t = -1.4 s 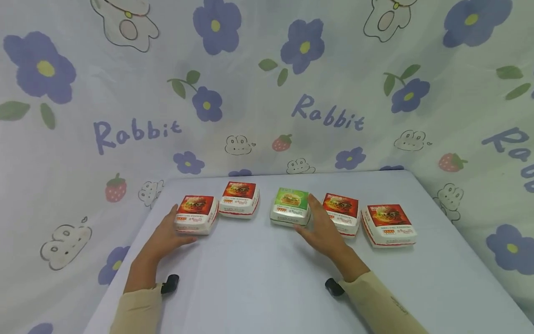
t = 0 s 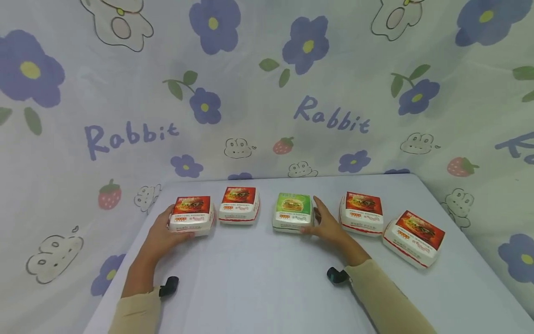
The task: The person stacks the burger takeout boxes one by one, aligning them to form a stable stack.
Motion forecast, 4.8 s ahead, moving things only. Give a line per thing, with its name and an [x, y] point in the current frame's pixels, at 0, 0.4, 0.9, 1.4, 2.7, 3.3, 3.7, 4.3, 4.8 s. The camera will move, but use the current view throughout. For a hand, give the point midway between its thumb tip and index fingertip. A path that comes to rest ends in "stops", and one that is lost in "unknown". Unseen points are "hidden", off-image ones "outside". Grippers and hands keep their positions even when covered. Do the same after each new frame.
red and white burger box: [191, 215] [192, 209] [214, 200] [227, 198] [269, 200] [283, 201] [285, 200] [291, 200] [292, 199]
left hand: [172, 220] [171, 215] [195, 205] [209, 203] [252, 205] [266, 205] [269, 205] [276, 205] [274, 208]

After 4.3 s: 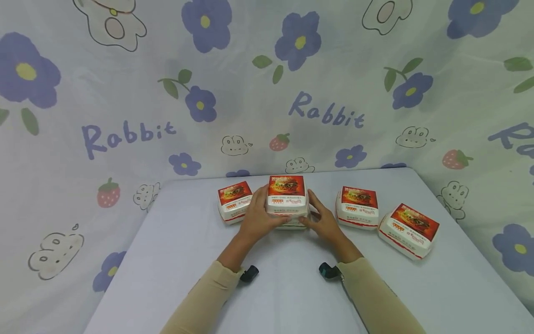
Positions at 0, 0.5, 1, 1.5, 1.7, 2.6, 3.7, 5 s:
left hand: [272, 201] [270, 204] [270, 205] [269, 204] [269, 204] [268, 203] [232, 201] [219, 206]

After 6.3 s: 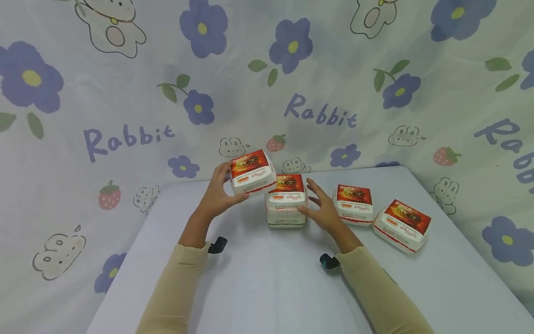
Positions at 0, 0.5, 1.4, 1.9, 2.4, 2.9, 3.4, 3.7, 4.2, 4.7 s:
red and white burger box: [253, 172] [274, 170] [284, 175] stops
left hand: [233, 177] [254, 174] [264, 178] stops

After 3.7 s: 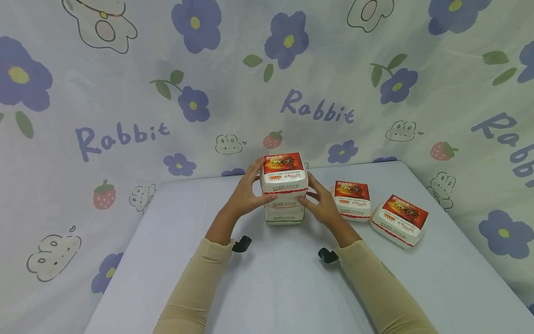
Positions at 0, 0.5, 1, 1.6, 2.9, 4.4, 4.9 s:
red and white burger box: [352, 200] [352, 200] [352, 200] [352, 200] [347, 200] [334, 200] [334, 201]
right hand: [294, 184] [294, 184] [294, 183] [294, 183] [333, 188] [333, 202] [336, 206]

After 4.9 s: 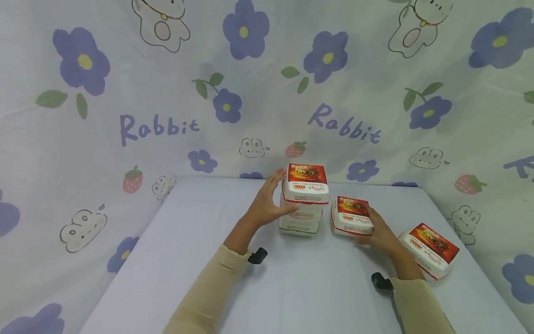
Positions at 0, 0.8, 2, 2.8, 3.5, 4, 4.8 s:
red and white burger box: [352, 217] [352, 210] [360, 185] [352, 168] [342, 164] [336, 165] [331, 163]
right hand: [353, 222] [354, 214] [360, 189] [352, 172] [343, 167] [336, 168] [331, 167]

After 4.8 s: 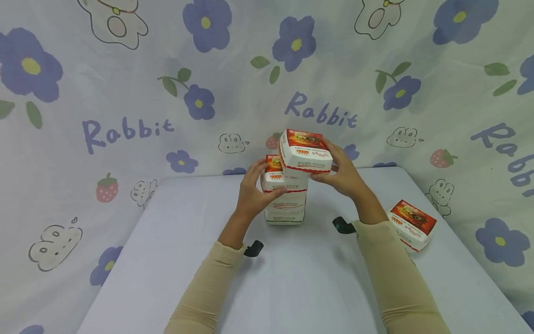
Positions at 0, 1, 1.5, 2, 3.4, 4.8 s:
red and white burger box: [306, 152] [291, 152] [287, 153] stops
left hand: [269, 176] [264, 163] [262, 164] [261, 165] [259, 169] [253, 169]
right hand: [307, 156] [293, 154] [292, 155] [291, 158] [292, 160] [309, 168]

